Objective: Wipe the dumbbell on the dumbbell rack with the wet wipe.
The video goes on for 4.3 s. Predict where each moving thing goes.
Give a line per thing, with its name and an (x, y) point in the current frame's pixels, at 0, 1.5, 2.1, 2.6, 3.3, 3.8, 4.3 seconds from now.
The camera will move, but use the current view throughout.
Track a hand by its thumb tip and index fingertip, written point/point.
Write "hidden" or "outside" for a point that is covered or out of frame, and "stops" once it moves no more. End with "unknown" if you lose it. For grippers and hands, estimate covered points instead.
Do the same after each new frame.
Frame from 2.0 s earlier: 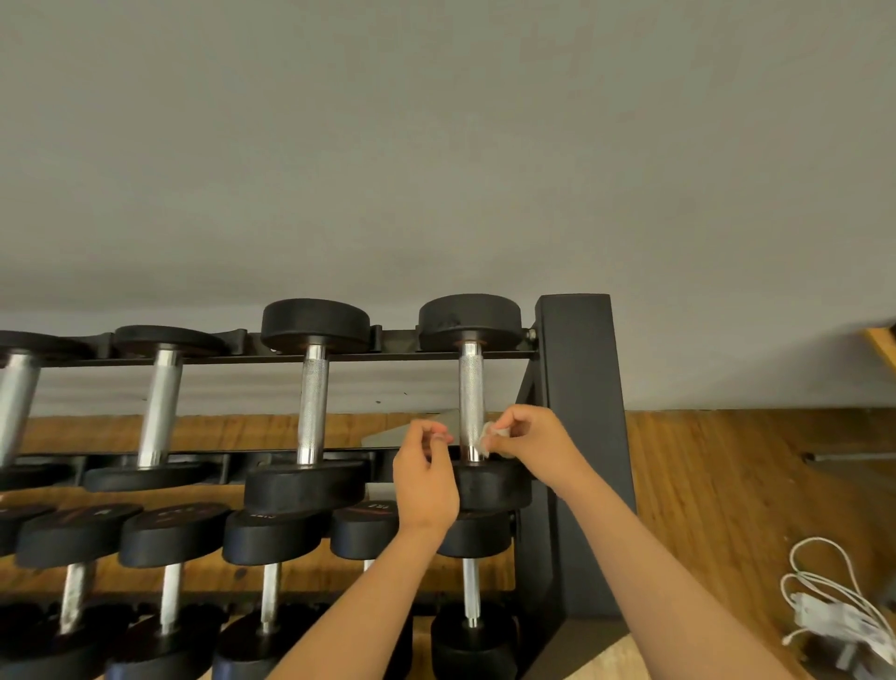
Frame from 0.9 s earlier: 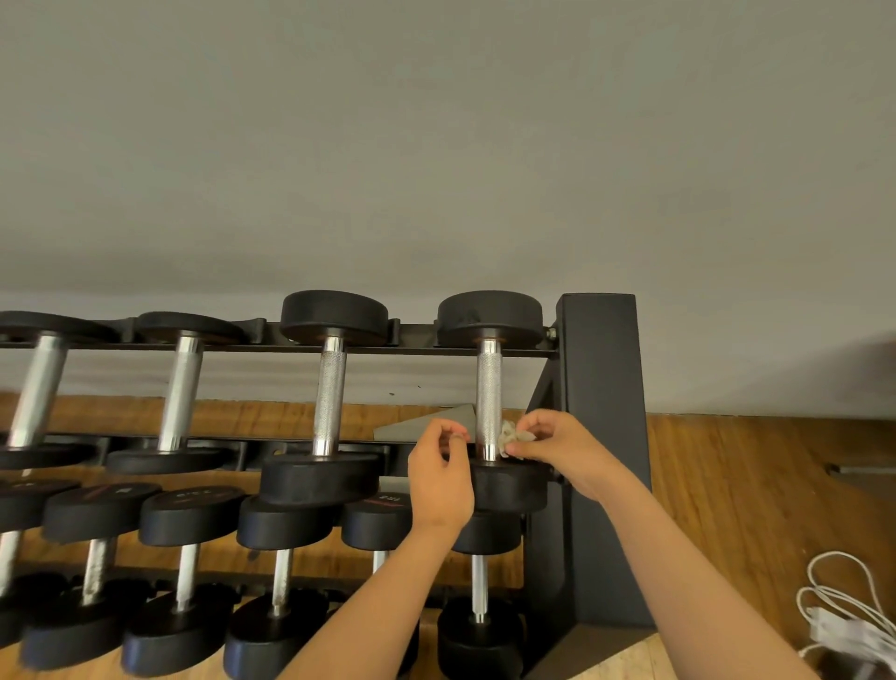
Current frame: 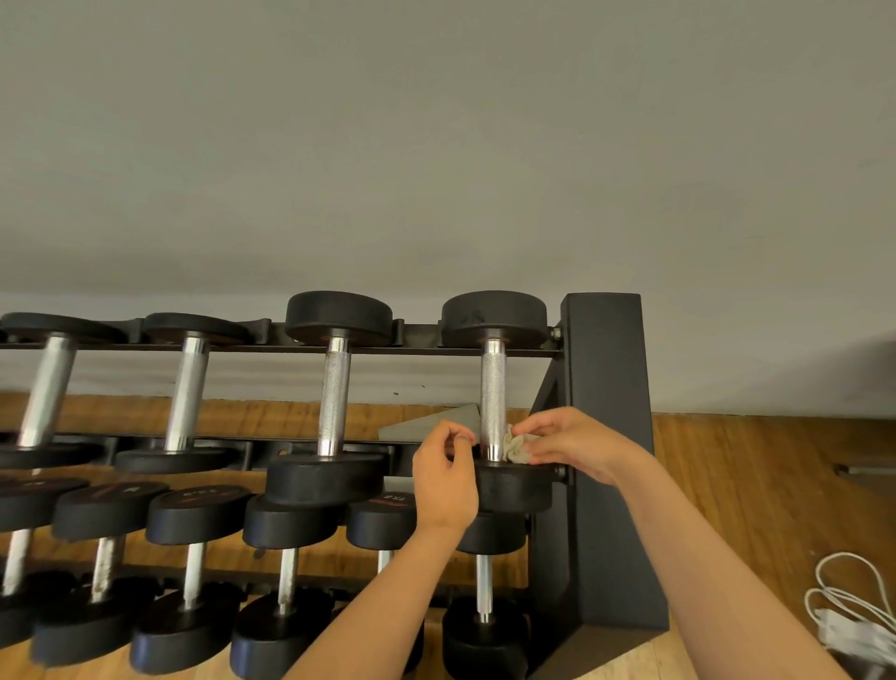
crumpled white wet wipe: (521, 447) (514, 438) (515, 428) (515, 407) (515, 393) (513, 367) (509, 367)
right hand: (521, 451)/(506, 434) (513, 454)/(492, 428) (502, 426)/(503, 432) (495, 410)/(510, 395) (499, 383)/(506, 388) (493, 359)/(510, 361) (501, 348)/(506, 360)

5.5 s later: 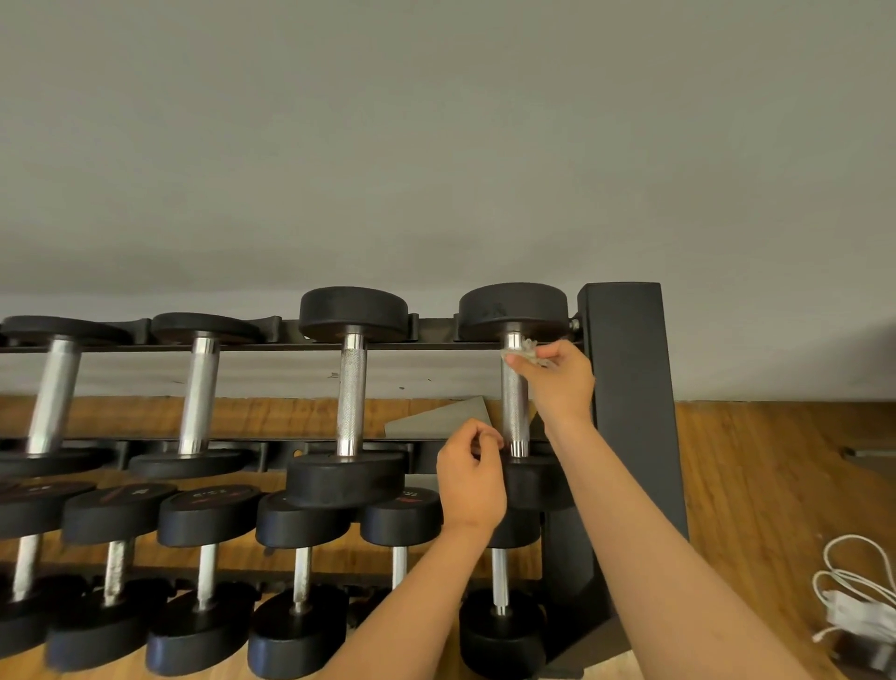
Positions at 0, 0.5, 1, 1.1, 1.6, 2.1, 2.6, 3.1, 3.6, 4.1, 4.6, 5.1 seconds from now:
crumpled white wet wipe: (532, 353) (519, 342) (519, 395) (520, 415) (523, 430) (546, 428) (508, 438) (509, 440) (505, 432) (500, 429) (496, 403) (498, 397)
left hand: (486, 433)/(505, 443) (487, 432)/(505, 443) (486, 432)/(504, 443) (485, 432)/(503, 443) (484, 431)/(502, 443) (511, 431)/(512, 420) (501, 439)/(504, 435) (516, 438)/(507, 426) (520, 446)/(502, 442) (511, 437)/(493, 439) (508, 408)/(497, 410) (509, 398)/(497, 404)
right hand: (506, 352)/(526, 353) (505, 338)/(527, 346) (503, 396)/(528, 400) (502, 417)/(531, 417) (502, 437)/(531, 433) (519, 429)/(542, 431) (522, 441)/(512, 434) (526, 444)/(515, 447) (540, 442)/(525, 447) (549, 442)/(530, 460) stops

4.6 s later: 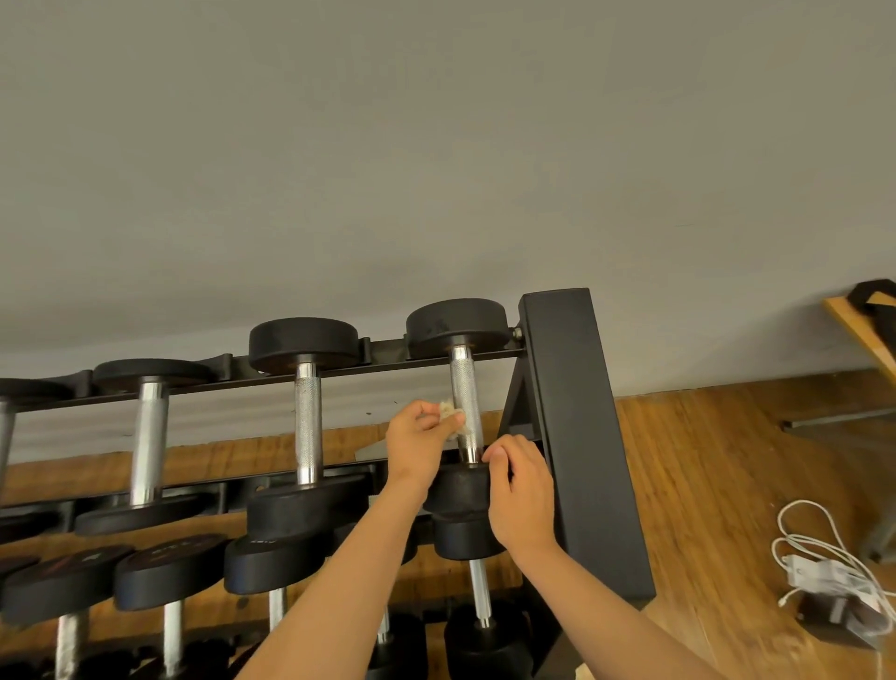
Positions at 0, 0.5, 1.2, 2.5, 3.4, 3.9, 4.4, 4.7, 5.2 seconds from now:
crumpled white wet wipe: (449, 414) (449, 408) (438, 362) (443, 360) (460, 358) (447, 353) (472, 450) (476, 446) (435, 378)
left hand: (460, 417)/(451, 420) (460, 408)/(450, 415) (451, 359)/(435, 363) (465, 353)/(450, 365) (463, 363)/(456, 357) (448, 356)/(445, 359) (473, 452)/(465, 455) (483, 450)/(466, 458) (439, 385)/(434, 394)

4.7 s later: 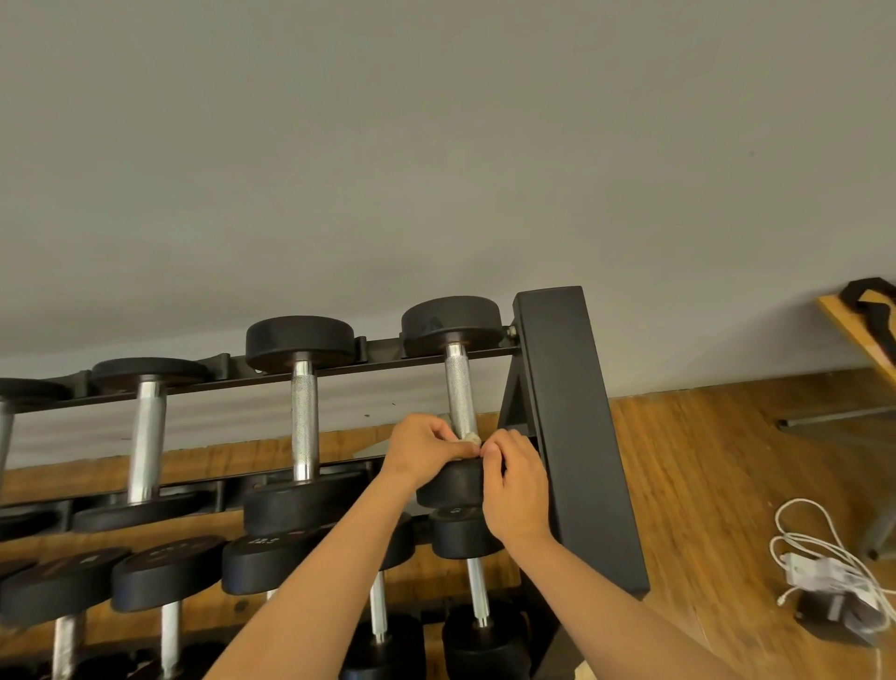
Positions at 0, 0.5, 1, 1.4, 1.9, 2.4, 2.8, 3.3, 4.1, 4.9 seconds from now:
crumpled white wet wipe: (470, 442) (429, 374) (459, 321) (459, 313) (443, 306) (421, 320) (401, 324) (397, 318) (403, 338) (454, 297)
left hand: (478, 445)/(460, 453) (433, 381)/(429, 390) (451, 332)/(456, 320) (448, 328)/(455, 312) (431, 313)/(437, 305) (417, 329)/(419, 316) (397, 335)/(395, 318) (392, 326)/(394, 316) (398, 342)/(403, 334) (450, 297)/(450, 291)

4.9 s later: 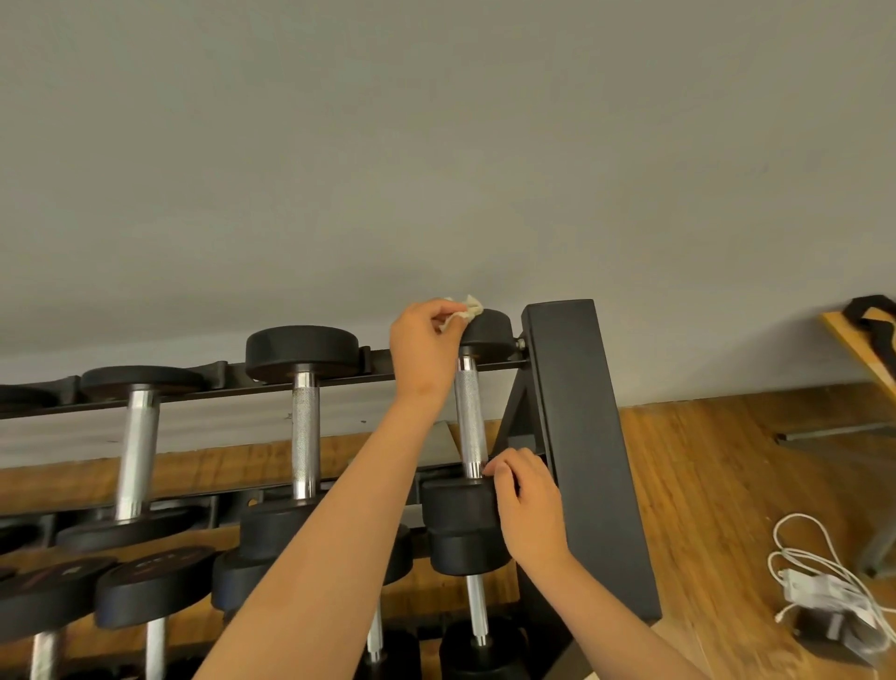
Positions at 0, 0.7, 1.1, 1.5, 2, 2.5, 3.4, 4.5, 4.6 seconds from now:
crumpled white wet wipe: (466, 310) (464, 321) (497, 321) (484, 323) (479, 323) (509, 335) (515, 327) (464, 319) (461, 337)
left hand: (462, 310)/(462, 304) (443, 334)/(452, 316) (469, 420)/(467, 410) (467, 429)/(465, 423) (469, 434)/(465, 427) (467, 435)/(467, 427) (466, 435)/(464, 431) (454, 429)/(462, 434) (454, 428)/(463, 433)
right hand: (494, 462)/(482, 476) (467, 330)/(476, 331) (512, 319)/(497, 306) (494, 325)/(484, 304) (488, 328)/(479, 318) (511, 338)/(504, 345) (512, 330)/(500, 330) (475, 321)/(463, 308) (471, 337)/(460, 323)

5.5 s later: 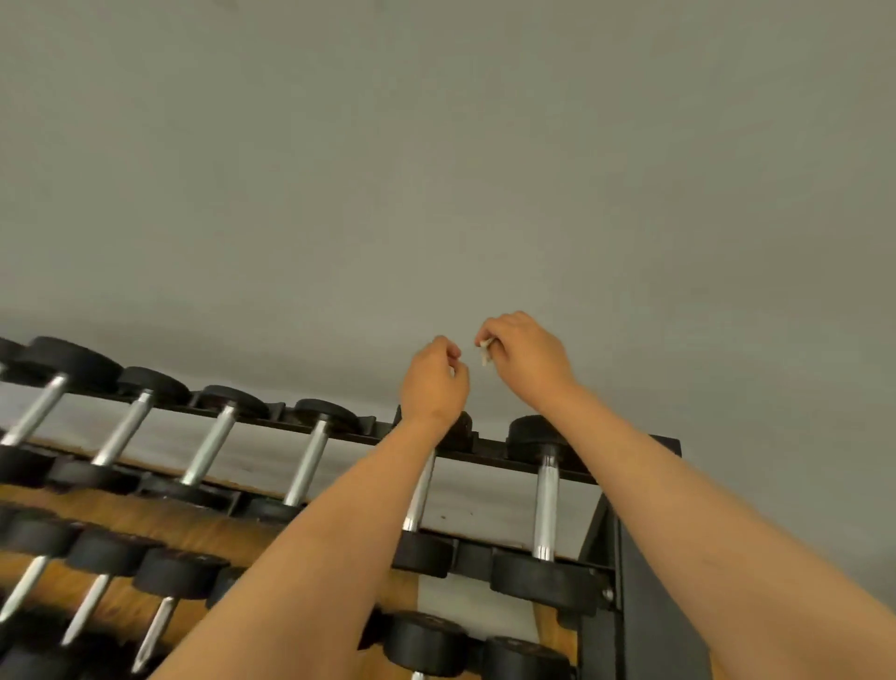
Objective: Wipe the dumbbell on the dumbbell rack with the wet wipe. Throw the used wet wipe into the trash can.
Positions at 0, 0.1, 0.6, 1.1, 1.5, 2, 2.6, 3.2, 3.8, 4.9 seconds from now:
crumpled white wet wipe: (486, 349) (466, 326) (294, 278) outside outside outside outside outside outside outside
left hand: (454, 361)/(457, 354) (431, 332)/(433, 324) (254, 296)/(265, 276) outside outside outside outside outside outside outside
right hand: (497, 338)/(480, 342) (476, 313)/(458, 318) (306, 258)/(287, 266) outside outside outside outside outside outside outside

